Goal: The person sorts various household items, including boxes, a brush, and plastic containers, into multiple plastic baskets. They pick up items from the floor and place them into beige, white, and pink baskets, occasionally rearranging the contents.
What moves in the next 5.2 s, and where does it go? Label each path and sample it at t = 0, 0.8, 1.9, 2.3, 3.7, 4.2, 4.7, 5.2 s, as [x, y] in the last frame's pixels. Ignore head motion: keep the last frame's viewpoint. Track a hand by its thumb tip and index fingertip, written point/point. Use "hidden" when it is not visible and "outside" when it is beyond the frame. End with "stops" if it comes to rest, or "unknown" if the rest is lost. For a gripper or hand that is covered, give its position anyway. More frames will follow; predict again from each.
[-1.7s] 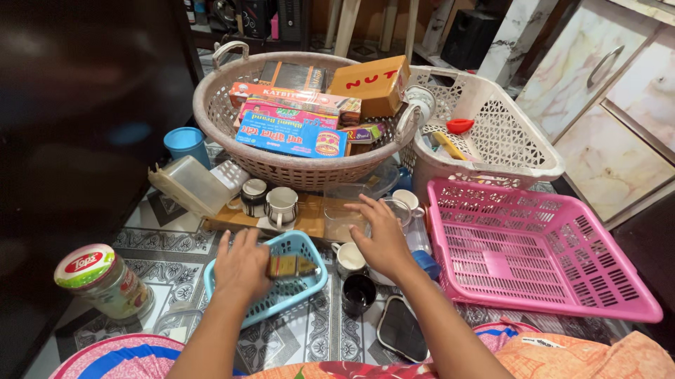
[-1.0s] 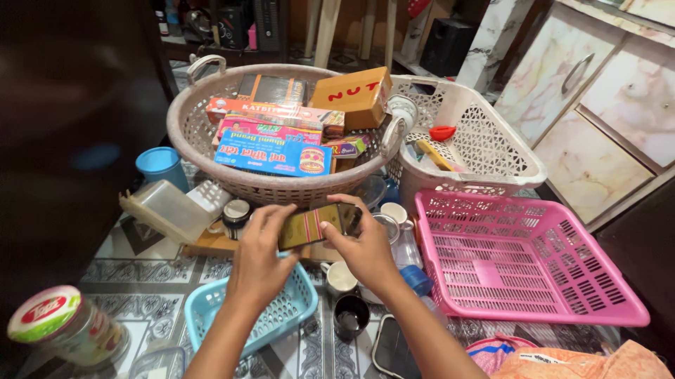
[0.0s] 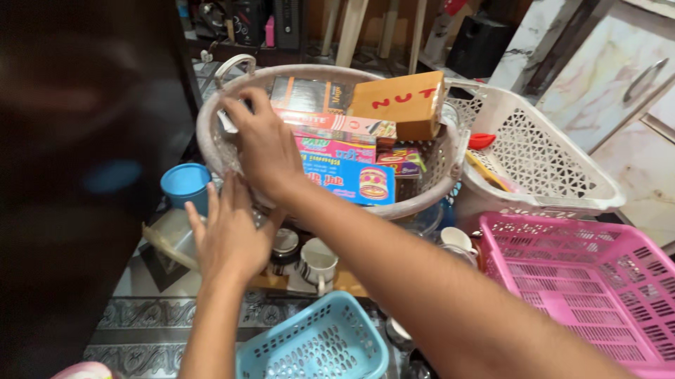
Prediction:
small olive-green box: [231, 118] hidden [242, 151] stops
small light blue basket: [314, 345] [314, 345] [314, 345] [314, 345] [314, 345] [308, 367] [325, 366] [436, 329]
left hand: [284, 210]/[234, 173] [282, 209]/[229, 173] [280, 180]/[245, 175] [282, 194]/[250, 173] [296, 320]/[308, 286] [296, 354]/[296, 317] [309, 339]/[323, 316] [402, 309]/[426, 276]
right hand: [238, 139]/[225, 105] [241, 170]/[226, 153] [284, 221]/[290, 174] [289, 221]/[294, 176] [455, 312]/[447, 278] [492, 332]/[484, 300] [487, 334]/[477, 303] [495, 336]/[487, 281]

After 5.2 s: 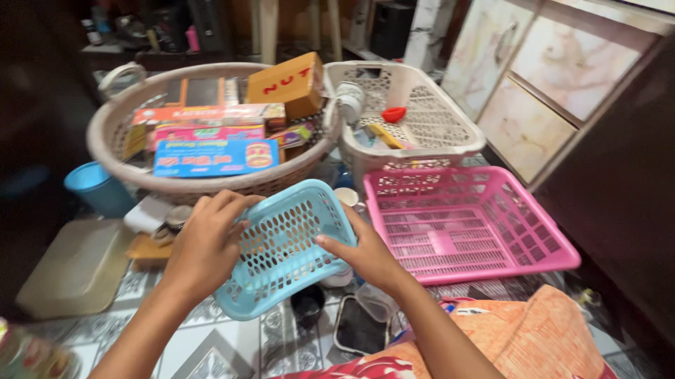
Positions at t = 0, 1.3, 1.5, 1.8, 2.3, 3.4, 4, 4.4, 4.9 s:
small light blue basket: [283, 247] [447, 138] [446, 115] [389, 128] [389, 144] stops
clear square plastic container: [281, 227] [281, 227] [281, 227] [281, 227] [281, 227] [281, 227] [281, 227] [281, 227] [259, 238]
left hand: [240, 232]/[256, 204] [384, 160]/[371, 148] [384, 162]/[374, 148] [388, 163]/[374, 146] [386, 165]/[372, 141] [250, 243]/[250, 217] [252, 257]/[249, 227] [272, 262]/[267, 232] [268, 253]/[247, 255]
right hand: [320, 241]/[323, 205] [481, 164]/[479, 165] [459, 129]/[476, 142] [425, 122]/[431, 128] [415, 136]/[428, 129] [348, 195]/[342, 178] [349, 229]/[340, 215] [346, 244]/[338, 218] [333, 250]/[337, 230]

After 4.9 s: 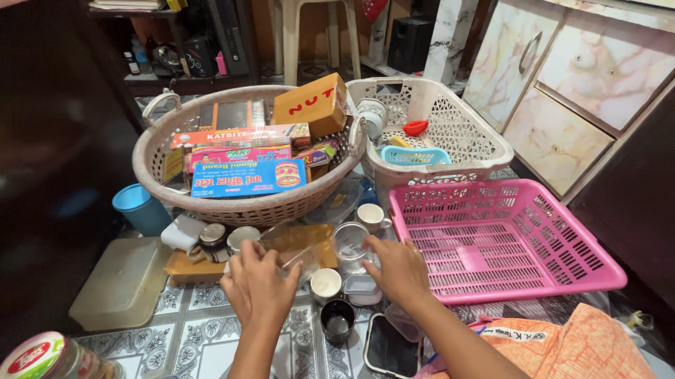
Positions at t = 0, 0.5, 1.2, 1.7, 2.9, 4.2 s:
clear square plastic container: [289, 251] [218, 298] [214, 303] stops
clear round jar: [352, 246] [310, 255] [277, 313] stops
white teacup: [370, 217] [370, 217] [370, 217] [370, 217] [343, 235] hidden
small lidded plastic container: [361, 288] [361, 288] [361, 288] [361, 288] [361, 288] [381, 229]
left hand: [299, 266]/[279, 268] [247, 303]/[233, 302] [279, 273]/[284, 254] [346, 247]/[358, 231] [343, 245]/[345, 245] [367, 246]/[380, 222]
right hand: [363, 264]/[367, 243] [318, 273]/[328, 259] [377, 265]/[369, 237] [404, 251]/[396, 246] [397, 249]/[419, 221] [378, 242]/[390, 211]

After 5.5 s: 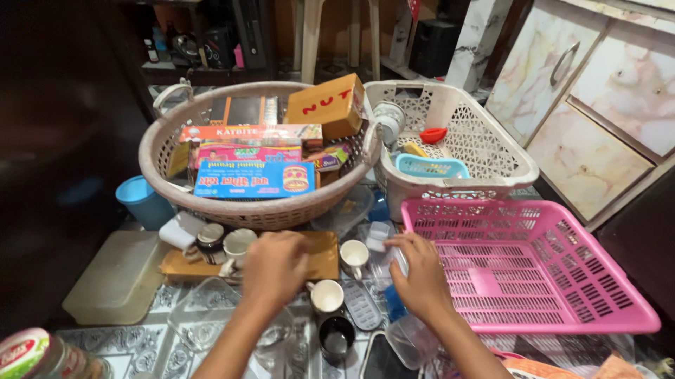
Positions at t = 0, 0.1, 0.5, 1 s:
long flat brown cardboard box: [253, 259] [253, 259] [261, 248] [265, 269]
black patterned mug: [211, 242] [211, 242] [202, 236] [205, 261]
white mug with dark stripes: [239, 246] [238, 246] [234, 243] [240, 267]
left hand: [306, 253]/[310, 246] [259, 243]/[261, 236] [170, 264]/[165, 242] [173, 271]/[167, 274]
right hand: [394, 263]/[389, 245] [381, 261]/[374, 246] [289, 260]/[289, 242] [282, 271]/[291, 273]

